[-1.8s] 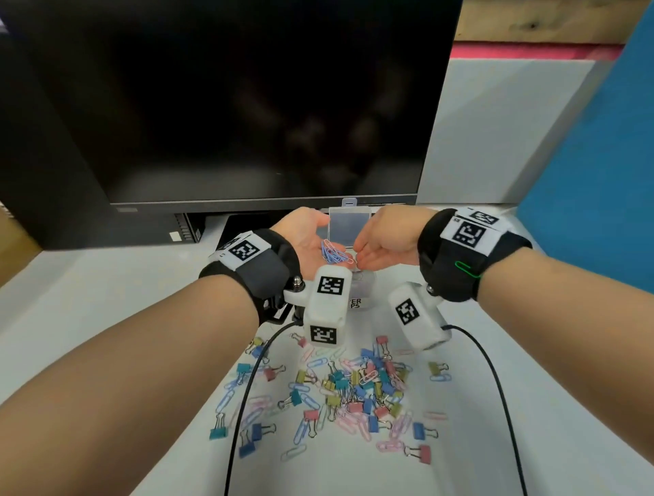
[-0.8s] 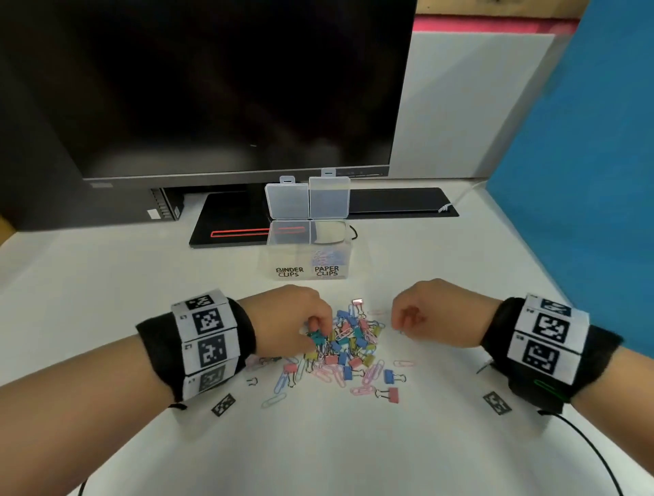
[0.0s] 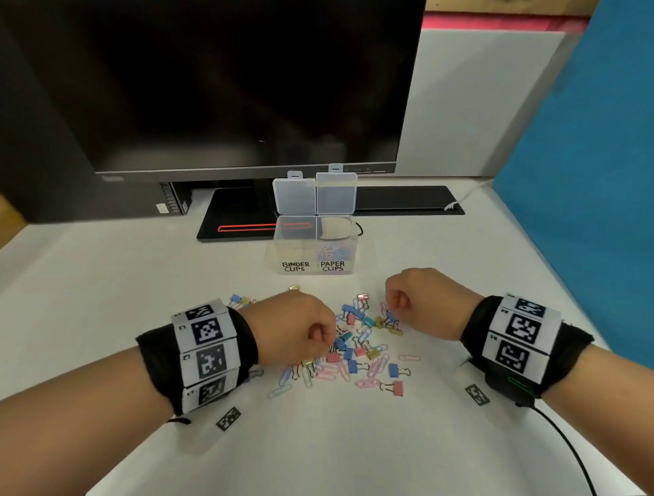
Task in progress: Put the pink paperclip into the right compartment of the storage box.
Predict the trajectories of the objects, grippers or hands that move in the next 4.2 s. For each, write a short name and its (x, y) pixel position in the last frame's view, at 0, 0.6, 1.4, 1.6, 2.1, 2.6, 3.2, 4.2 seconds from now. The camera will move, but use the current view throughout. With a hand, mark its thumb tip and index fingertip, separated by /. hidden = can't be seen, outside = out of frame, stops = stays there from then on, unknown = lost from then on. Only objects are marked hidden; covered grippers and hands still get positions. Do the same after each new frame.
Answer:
left hand: (331, 343)/(335, 340) (336, 381)/(337, 357) (348, 348)/(337, 339) (331, 327)/(327, 334) (265, 317)/(268, 336) (291, 381)/(282, 360) (272, 360)/(276, 349) (225, 322)/(220, 342)
right hand: (393, 305)/(390, 310) (363, 382)/(367, 362) (366, 345)/(360, 345) (375, 334)/(380, 339) (389, 319)/(383, 322) (316, 353)/(330, 346) (319, 351)/(317, 338) (256, 338)/(263, 335)

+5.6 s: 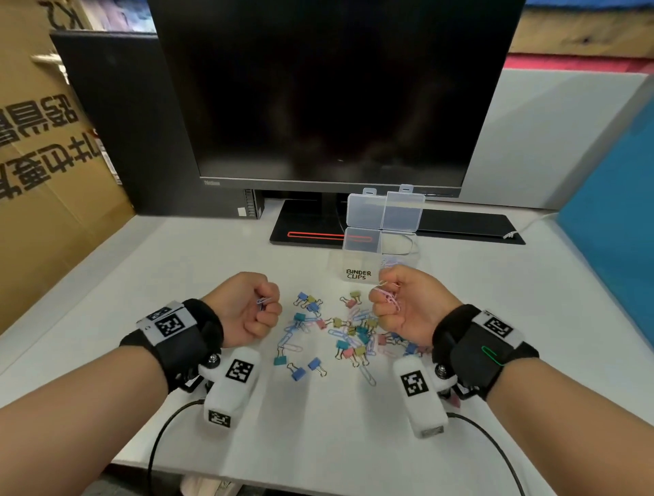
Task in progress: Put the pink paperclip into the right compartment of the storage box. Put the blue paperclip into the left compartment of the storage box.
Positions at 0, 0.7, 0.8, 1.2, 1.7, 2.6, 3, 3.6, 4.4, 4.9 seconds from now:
bunch of pink paperclips: (389, 298) (387, 303) (380, 298) hidden hidden hidden (353, 304) hidden hidden hidden
bunch of blue paperclips: (263, 302) hidden hidden hidden hidden hidden (286, 315) (382, 242) hidden hidden
left hand: (269, 299)/(263, 297) (302, 344)/(295, 315) (302, 341)/(296, 319) (302, 329)/(294, 325) (297, 326)/(282, 331) (285, 320)/(274, 326) (285, 316)/(271, 321) (378, 244)/(368, 251) (391, 239)/(387, 241) (408, 241)/(402, 242)
right hand: (380, 280)/(397, 286) (370, 281)/(390, 290) (360, 285)/(380, 290) (322, 313)/(318, 324) (309, 324)/(316, 318) (341, 301)/(348, 303) (345, 302)/(353, 295) (414, 232)/(409, 228) (430, 231)/(421, 230) (467, 263)/(460, 270)

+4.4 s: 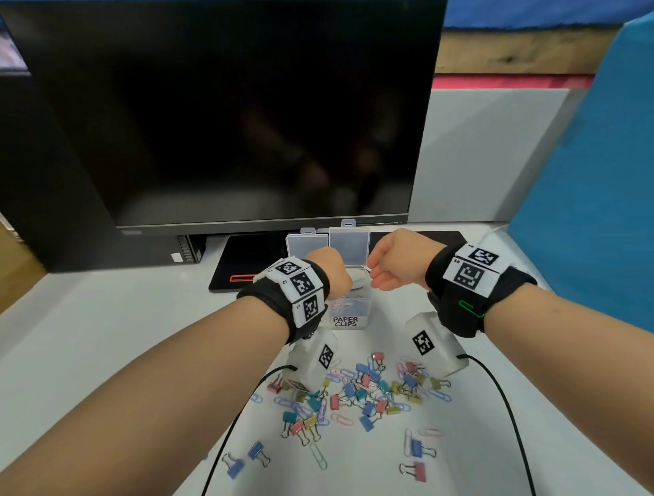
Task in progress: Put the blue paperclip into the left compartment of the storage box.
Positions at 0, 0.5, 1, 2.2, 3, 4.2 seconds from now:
bunch of pink paperclips: hidden hidden hidden hidden (377, 343) (341, 359)
left hand: (339, 278)/(334, 284) (357, 279)/(352, 278) (361, 351)/(382, 357) (390, 332)/(397, 340) (393, 341)/(394, 345) (357, 366)/(359, 359)
right hand: (378, 267)/(369, 267) (419, 302)/(414, 309) (439, 373)/(437, 369) (417, 368)/(420, 356) (431, 354)/(430, 347) (519, 361)/(501, 366)

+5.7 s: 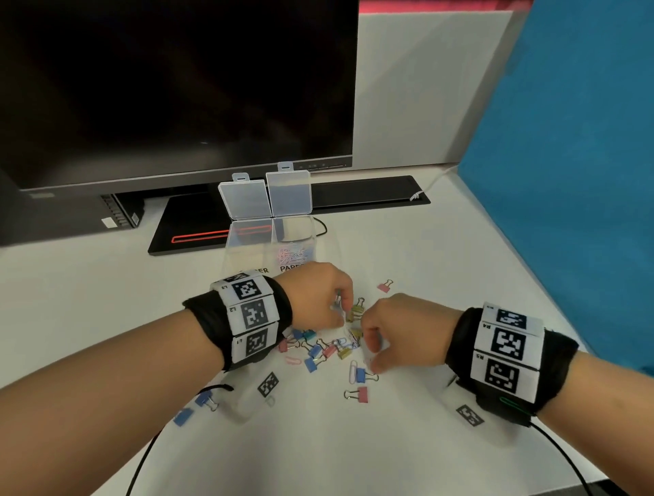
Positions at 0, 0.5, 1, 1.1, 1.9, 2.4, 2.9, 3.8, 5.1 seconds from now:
bunch of pink paperclips: hidden (328, 307) (253, 339) (262, 335) hidden hidden (229, 340) hidden hidden
bunch of blue paperclips: hidden hidden hidden hidden hidden (316, 304) (376, 321) hidden hidden
left hand: (346, 313)/(352, 304) (348, 319)/(334, 324) (261, 338)/(272, 334) (258, 336)/(274, 333) (307, 339)/(307, 331) (278, 309)/(272, 313) (259, 343)/(241, 334) (251, 311)/(249, 316) (259, 323)/(247, 330)
right hand: (365, 358)/(369, 347) (374, 358)/(383, 361) (370, 320)/(356, 336) (360, 325)/(354, 337) (344, 347)/(354, 344) (332, 332)/(340, 333) (375, 316)/(369, 319) (292, 299)/(291, 307) (265, 325)/(277, 322)

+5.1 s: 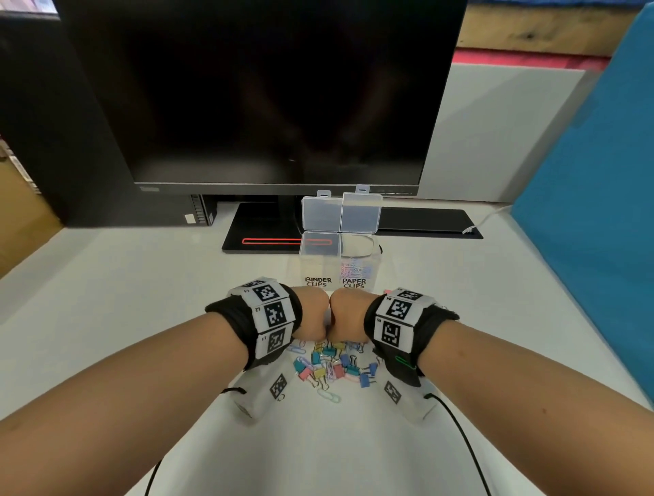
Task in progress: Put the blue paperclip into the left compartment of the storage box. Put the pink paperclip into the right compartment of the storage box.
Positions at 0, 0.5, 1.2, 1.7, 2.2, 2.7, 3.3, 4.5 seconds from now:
bunch of blue paperclips: hidden hidden hidden hidden hidden hidden (359, 332) (327, 309)
left hand: (321, 327)/(313, 331) (300, 325)/(301, 322) unknown
right hand: (327, 330)/(335, 330) (374, 290)/(378, 285) (366, 237)/(359, 229) (420, 265)/(417, 274) (438, 350)/(401, 346) (396, 363)/(406, 359) (396, 379)/(400, 369) (422, 313)/(405, 321)

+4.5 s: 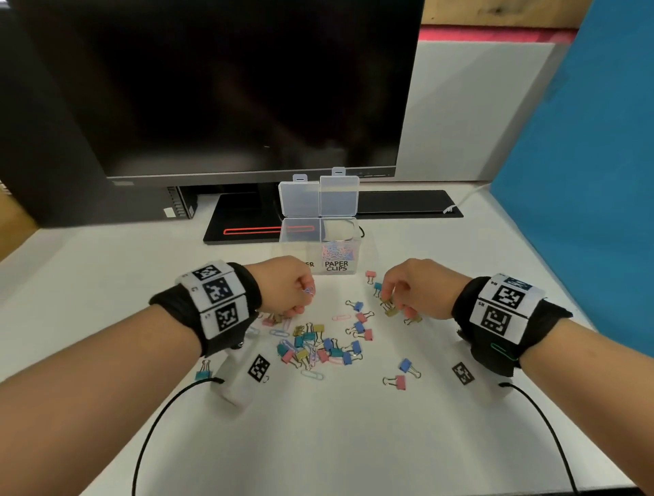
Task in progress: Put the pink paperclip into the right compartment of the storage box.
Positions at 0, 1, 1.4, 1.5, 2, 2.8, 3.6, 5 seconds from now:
bunch of blue paperclips: (308, 291) hidden hidden hidden hidden hidden hidden (211, 324)
left hand: (309, 296)/(311, 300) (338, 303)/(326, 300) (305, 329)/(297, 326) (310, 343)/(303, 332) (314, 362)/(309, 343) (316, 362)/(316, 348) (307, 363)/(305, 341) (230, 315)/(247, 307)
right hand: (401, 290)/(385, 299) (364, 299)/(344, 310) (344, 312)/(339, 314) (343, 310)/(338, 312) (341, 312)/(341, 318) (332, 353)/(346, 359) (333, 357)/(338, 353) (335, 293)/(320, 295)

